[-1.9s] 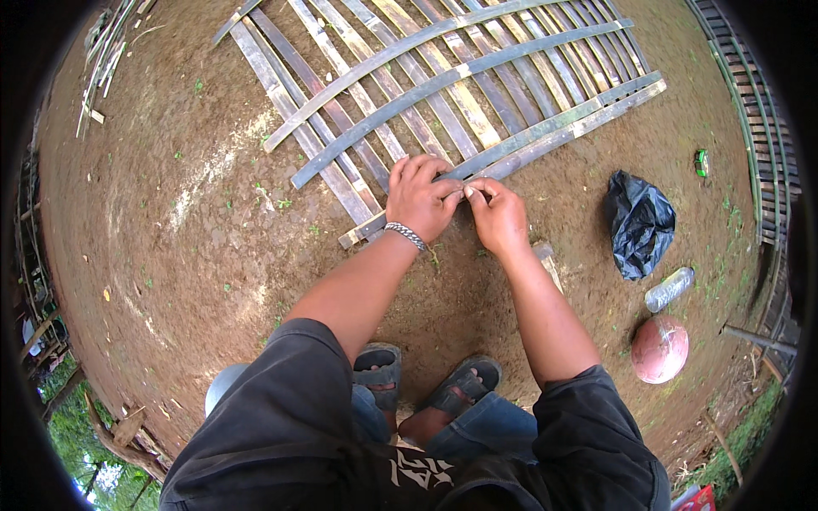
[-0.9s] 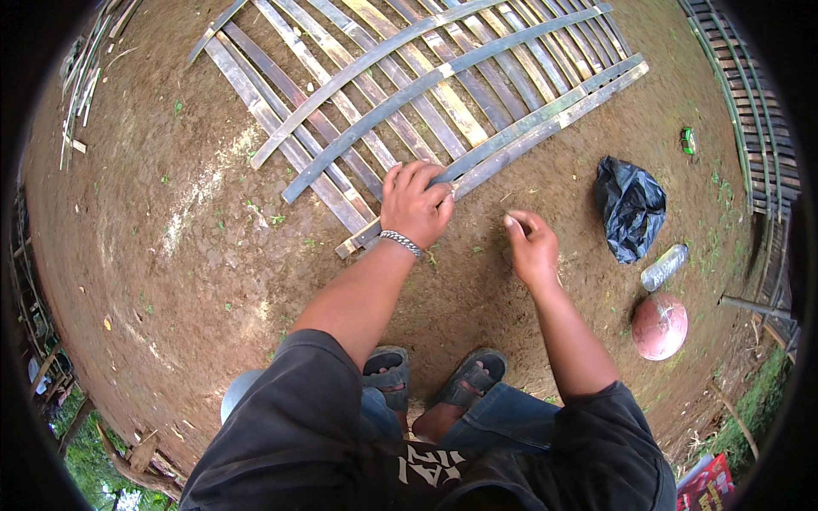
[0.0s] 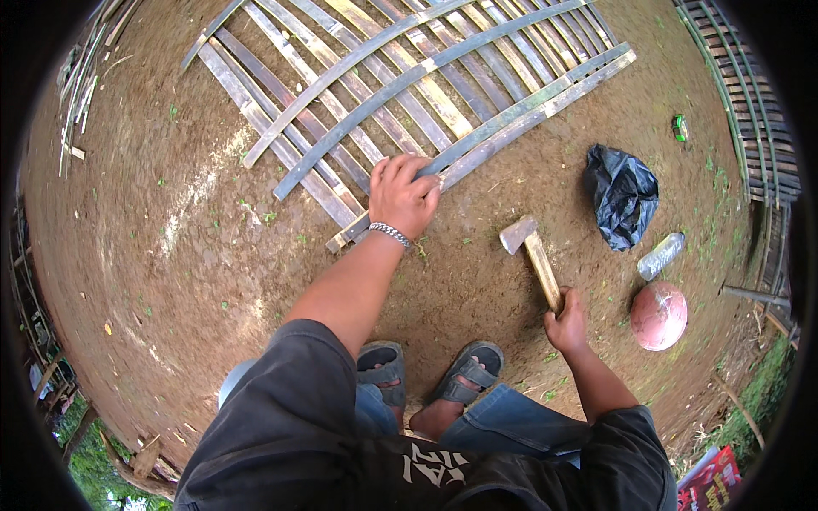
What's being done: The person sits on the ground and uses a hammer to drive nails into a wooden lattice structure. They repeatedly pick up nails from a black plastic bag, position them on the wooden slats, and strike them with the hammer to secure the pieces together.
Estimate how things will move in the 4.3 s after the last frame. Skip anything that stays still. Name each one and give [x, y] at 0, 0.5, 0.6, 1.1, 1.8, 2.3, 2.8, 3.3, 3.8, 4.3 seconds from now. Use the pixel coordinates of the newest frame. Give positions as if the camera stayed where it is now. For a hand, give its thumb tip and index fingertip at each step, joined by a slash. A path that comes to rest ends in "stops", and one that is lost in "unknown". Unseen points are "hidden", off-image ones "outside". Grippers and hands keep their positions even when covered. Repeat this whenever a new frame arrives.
hatchet with wooden handle: [536, 255] [481, 217] [478, 217] [477, 219] [484, 211] [482, 215] [478, 217] [490, 211] [480, 216] [496, 210]
left hand: [435, 189]/[435, 183] [436, 186]/[436, 184] [436, 186]/[437, 184] [438, 186]/[435, 184] [437, 186]/[435, 184] [438, 185]/[439, 180] [440, 186]/[439, 182] [438, 185]/[437, 184] [439, 186]/[438, 183] [438, 195]/[433, 162]
right hand: [550, 312]/[561, 290] [504, 281]/[508, 252] [502, 281]/[506, 251] [504, 279]/[506, 248] [505, 276]/[509, 245] [503, 280]/[507, 250] [503, 279]/[506, 249] [504, 276]/[508, 246] [503, 278]/[506, 248] [512, 276]/[516, 248]

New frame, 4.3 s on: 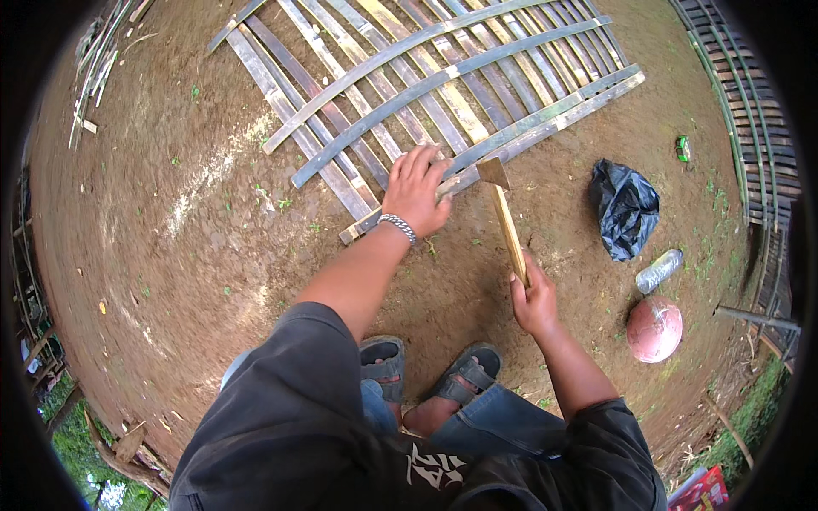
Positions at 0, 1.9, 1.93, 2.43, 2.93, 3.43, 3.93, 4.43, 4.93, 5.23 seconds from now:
hatchet with wooden handle: [504, 213] [500, 210] [501, 211] [496, 208] [515, 203] [499, 209] [506, 207] [509, 205] [484, 217] [510, 208]

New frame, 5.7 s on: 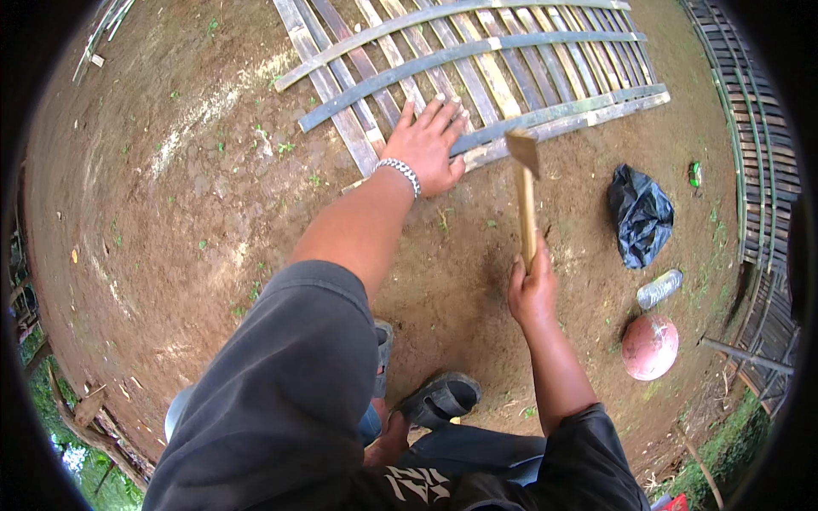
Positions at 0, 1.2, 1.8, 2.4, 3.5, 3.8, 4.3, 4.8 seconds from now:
hatchet with wooden handle: [525, 190] [550, 202] [557, 238] [566, 284] stops
right hand: [515, 260]/[532, 230] [517, 257]/[534, 230] [546, 295]/[566, 271] [503, 300]/[535, 272] [448, 190]/[460, 174] [441, 179]/[454, 168] stops

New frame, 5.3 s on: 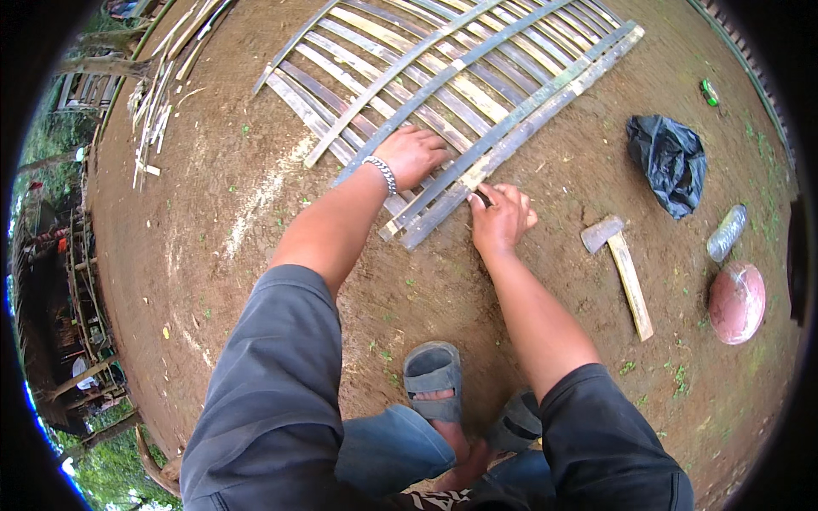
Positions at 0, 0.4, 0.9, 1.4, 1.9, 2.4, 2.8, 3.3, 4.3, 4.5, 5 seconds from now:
left hand: [428, 165]/[443, 155] [427, 164]/[442, 154] [448, 176]/[441, 144] [448, 179]/[424, 151] [452, 180]/[435, 149] [452, 181]/[437, 151] [452, 181]/[437, 150] [449, 182]/[436, 154] [442, 185]/[432, 160] [445, 183]/[435, 158] [450, 182]/[441, 156]
right hand: [472, 200]/[479, 187] [471, 200]/[479, 188] [471, 201]/[478, 189] [472, 204]/[479, 192] [474, 204]/[480, 192] [473, 202]/[480, 191] [472, 202]/[480, 190] [470, 203]/[477, 191] [663, 170]/[663, 168] [666, 174]/[667, 171] [671, 176]/[673, 175]

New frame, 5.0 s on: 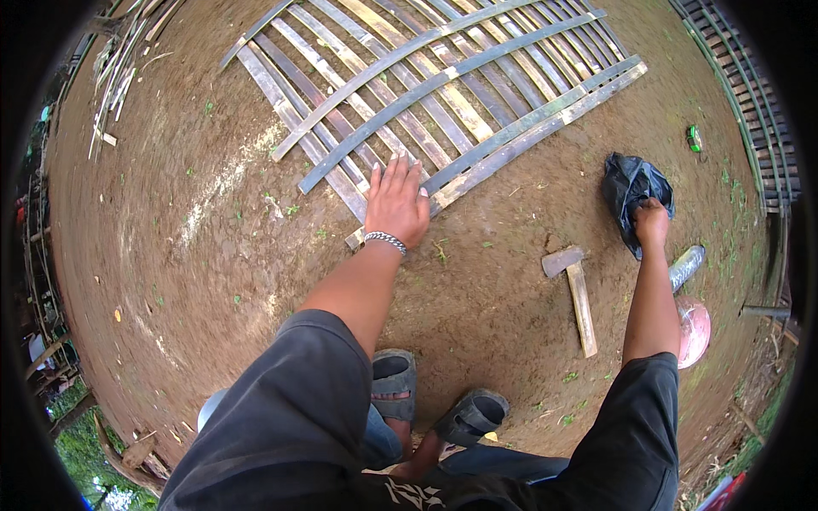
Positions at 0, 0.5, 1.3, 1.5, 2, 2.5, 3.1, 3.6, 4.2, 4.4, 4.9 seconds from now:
hatchet with wooden handle: [576, 290] [576, 290] [576, 290] [576, 290] [576, 290] [576, 290] [576, 290] [576, 281] [483, 225] [475, 220] [485, 219]
small metal nail: hidden hidden [442, 161] [442, 163] [458, 156] [440, 187] stops
left hand: [419, 193]/[414, 164] [427, 197]/[425, 173] [431, 200]/[420, 164] [434, 201]/[421, 166] [424, 196]/[420, 171] [437, 199]/[433, 192] stops
right hand: [636, 208]/[637, 206] [624, 188]/[624, 185] [443, 164]/[448, 165] [441, 167]/[447, 167] [455, 164]/[455, 161] [444, 189]/[445, 182] [520, 209]/[526, 187] [580, 330]/[595, 306] [507, 295]/[515, 268] [498, 285]/[505, 255] [503, 286]/[511, 254]

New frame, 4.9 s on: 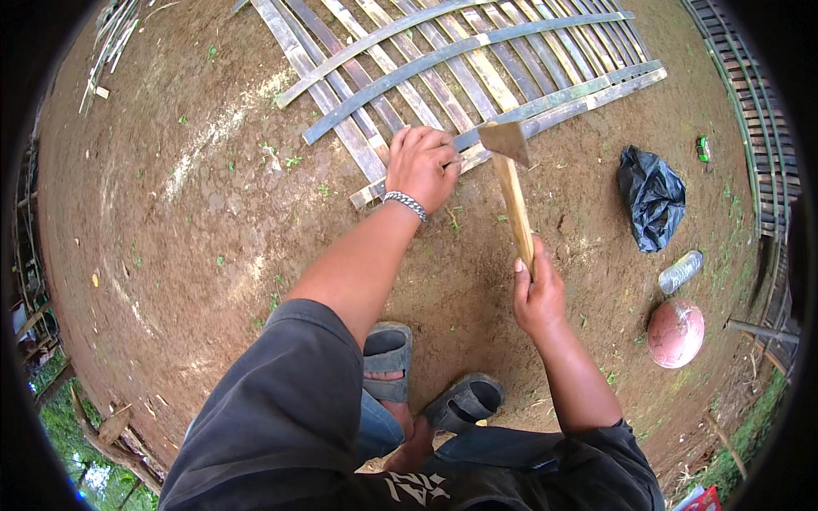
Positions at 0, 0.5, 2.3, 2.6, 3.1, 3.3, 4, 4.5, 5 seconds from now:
hatchet with wooden handle: [510, 189] [508, 190] [501, 189] [501, 195] [536, 184] [491, 200] [503, 195] [521, 200] [557, 244]
right hand: [517, 264]/[528, 231] [517, 264]/[526, 232] [521, 264]/[531, 228] [518, 262]/[527, 228] [525, 263]/[536, 234] [512, 258]/[522, 229] [511, 257]/[518, 234] [530, 261]/[540, 230] [513, 277]/[538, 245]

